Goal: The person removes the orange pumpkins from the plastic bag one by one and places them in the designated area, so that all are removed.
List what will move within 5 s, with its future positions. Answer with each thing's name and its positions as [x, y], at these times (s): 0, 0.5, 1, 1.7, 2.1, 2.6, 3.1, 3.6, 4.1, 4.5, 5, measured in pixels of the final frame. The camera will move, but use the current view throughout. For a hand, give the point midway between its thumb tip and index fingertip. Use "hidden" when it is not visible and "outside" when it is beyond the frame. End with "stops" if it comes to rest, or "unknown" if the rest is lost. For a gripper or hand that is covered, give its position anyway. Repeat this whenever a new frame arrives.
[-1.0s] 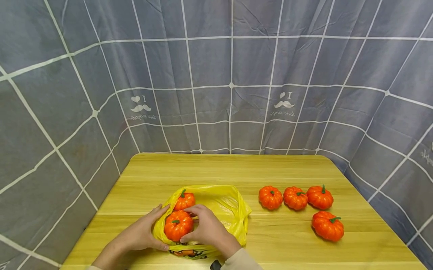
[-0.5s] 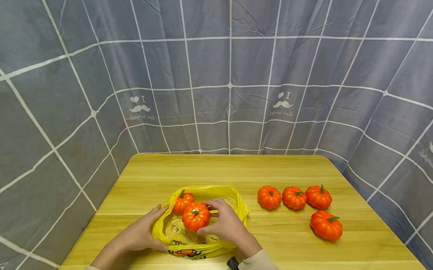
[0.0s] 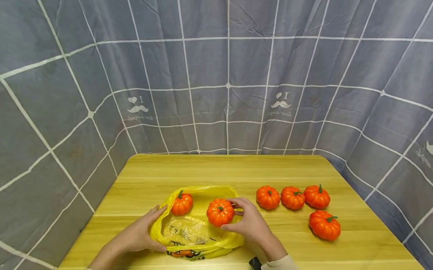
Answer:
small orange pumpkin: [221, 212] [246, 208] [278, 214] [295, 220] stops
right hand: [221, 214] [247, 211] [280, 216] [297, 225] [298, 225] [295, 218] [285, 214] [277, 209] [267, 213] [267, 215] [248, 207]

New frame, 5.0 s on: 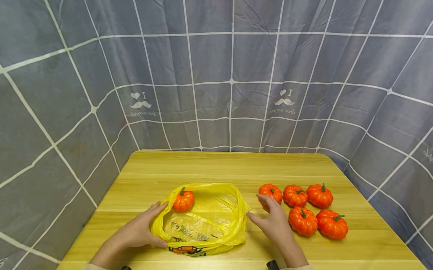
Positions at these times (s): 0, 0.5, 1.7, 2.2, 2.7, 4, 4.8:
small orange pumpkin: [183, 200] [183, 200] [183, 200] [183, 200] [185, 201] [208, 205] [256, 208]
right hand: [250, 205] [228, 203] [185, 205] [183, 204] [180, 204] [207, 209] [258, 211]

